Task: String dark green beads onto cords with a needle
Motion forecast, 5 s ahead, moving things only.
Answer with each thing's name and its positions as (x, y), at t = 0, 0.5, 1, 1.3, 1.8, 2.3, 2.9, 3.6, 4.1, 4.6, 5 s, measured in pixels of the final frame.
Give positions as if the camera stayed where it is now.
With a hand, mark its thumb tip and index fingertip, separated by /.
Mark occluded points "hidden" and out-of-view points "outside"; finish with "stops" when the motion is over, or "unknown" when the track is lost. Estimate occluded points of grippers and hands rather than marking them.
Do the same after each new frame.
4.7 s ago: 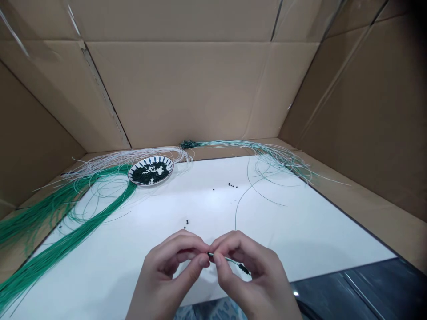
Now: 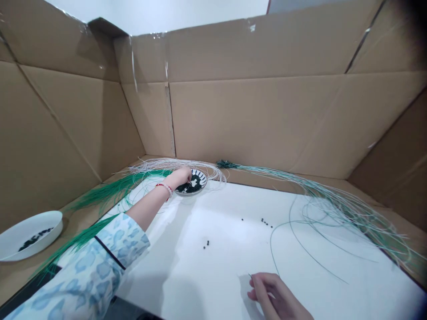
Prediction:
green and white beaded cord with needle-like tip: hidden (254, 276) (257, 305) (253, 318) outside (258, 317) (257, 316) (254, 311) (258, 318) (260, 313) outside
dark green bead: hidden hidden (226, 283) (222, 289) (230, 288) (233, 289) (232, 287) (232, 286) (232, 283) (235, 282) hidden

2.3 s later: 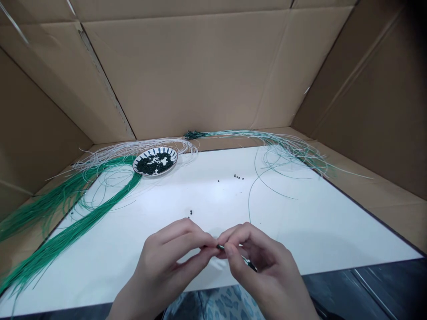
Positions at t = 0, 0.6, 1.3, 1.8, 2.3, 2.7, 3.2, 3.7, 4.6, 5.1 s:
green and white beaded cord with needle-like tip: (244, 260) (244, 259) (240, 255) (245, 259) (245, 253) (243, 261) (235, 246) (237, 244) (225, 268) (228, 271)
left hand: (211, 249)/(219, 252) (211, 246)/(219, 249) (213, 244)/(221, 246) (212, 243)/(222, 247) (216, 240)/(220, 247) (215, 244)/(216, 256) (215, 233)/(213, 241) (210, 229)/(205, 227) (196, 233)/(185, 207) (201, 243)/(189, 213)
right hand: (221, 243)/(227, 258) (217, 243)/(224, 255) (218, 236)/(221, 252) (220, 238)/(220, 256) (220, 238)/(220, 253) (216, 243)/(219, 260) unknown

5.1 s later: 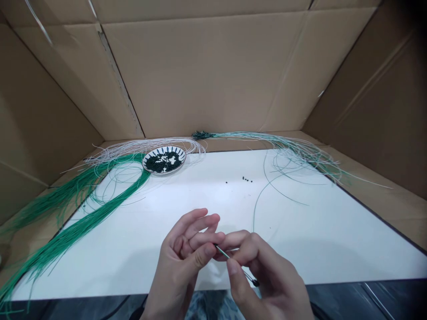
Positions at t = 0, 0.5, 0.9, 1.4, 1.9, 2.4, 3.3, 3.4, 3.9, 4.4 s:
green and white beaded cord with needle-like tip: (244, 272) (250, 275) (256, 268) (256, 265) (258, 263) (258, 265) (256, 264) (257, 263) (263, 267) (276, 253)
dark green bead: (216, 245) (221, 250) (224, 252) (225, 246) (224, 246) (225, 247) (235, 256) (237, 255) hidden hidden
left hand: (217, 242)/(203, 212) (223, 243)/(209, 214) (227, 246)/(215, 214) (226, 238)/(216, 213) (226, 243)/(217, 218) (227, 244)/(217, 220) (237, 254)/(232, 225) (238, 255)/(233, 226) (236, 252)/(237, 265) (210, 231)/(206, 216)
right hand: (225, 257)/(234, 283) (228, 264)/(243, 286) (227, 253)/(244, 271) (224, 250)/(243, 266) (235, 246)/(243, 265) (226, 250)/(243, 267) (242, 254)/(247, 273) (242, 254)/(246, 273) (240, 260)/(245, 266) (260, 247)/(258, 258)

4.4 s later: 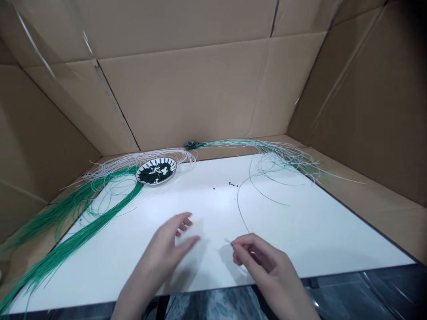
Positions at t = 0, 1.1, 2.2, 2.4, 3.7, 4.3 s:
green and white beaded cord with needle-like tip: (247, 250) (251, 246) (249, 248) (244, 247) (221, 263) (224, 264)
dark green bead: hidden (191, 219) (200, 225) (202, 226) (200, 252) (204, 253)
left hand: (194, 235)/(192, 221) (187, 220)/(194, 222) (193, 218)/(198, 223) (201, 224)/(203, 231) (200, 254)/(201, 258) (195, 254)/(204, 255)
right hand: (232, 245)/(233, 256) (236, 241)/(236, 248) (234, 242)/(235, 249) (227, 241)/(226, 248) (210, 257)/(205, 267) (209, 258)/(210, 270)

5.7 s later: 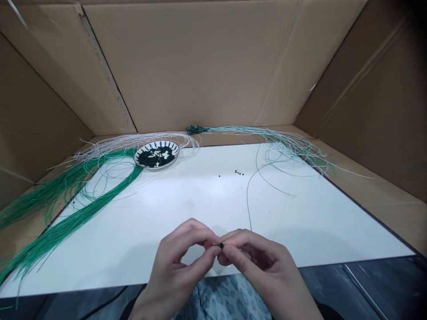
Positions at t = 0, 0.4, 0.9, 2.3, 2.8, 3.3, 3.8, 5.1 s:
green and white beaded cord with needle-like tip: (244, 254) (244, 264) (239, 264) (237, 247) (240, 251) (230, 230) (220, 213) hidden
dark green bead: hidden hidden hidden (214, 229) (216, 231) (212, 212) (210, 205) hidden
left hand: (214, 246)/(223, 249) (210, 242)/(215, 243) (207, 241)/(213, 242) (216, 221)/(218, 234) (218, 224)/(218, 237) (213, 208)/(214, 214) (210, 203)/(212, 204) (238, 238)/(238, 232)
right hand: (221, 244)/(219, 256) (221, 249)/(225, 266) (217, 254)/(222, 268) (216, 234)/(216, 248) (218, 234)/(218, 251) (213, 215)/(211, 226) (212, 207)/(207, 210) unknown

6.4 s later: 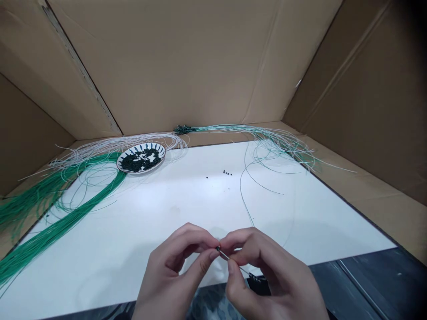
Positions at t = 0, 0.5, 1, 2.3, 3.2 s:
green and white beaded cord with needle-like tip: (244, 271) (246, 270) (251, 271) (256, 273) (248, 258)
left hand: (217, 247)/(221, 254) (214, 245)/(222, 253) (215, 247)/(225, 257) (221, 251)/(232, 262) (220, 250)/(227, 257)
right hand: (233, 263)/(242, 279) (230, 260)/(244, 274) (235, 261)/(246, 273) (232, 261)/(249, 272) (226, 250)/(226, 261)

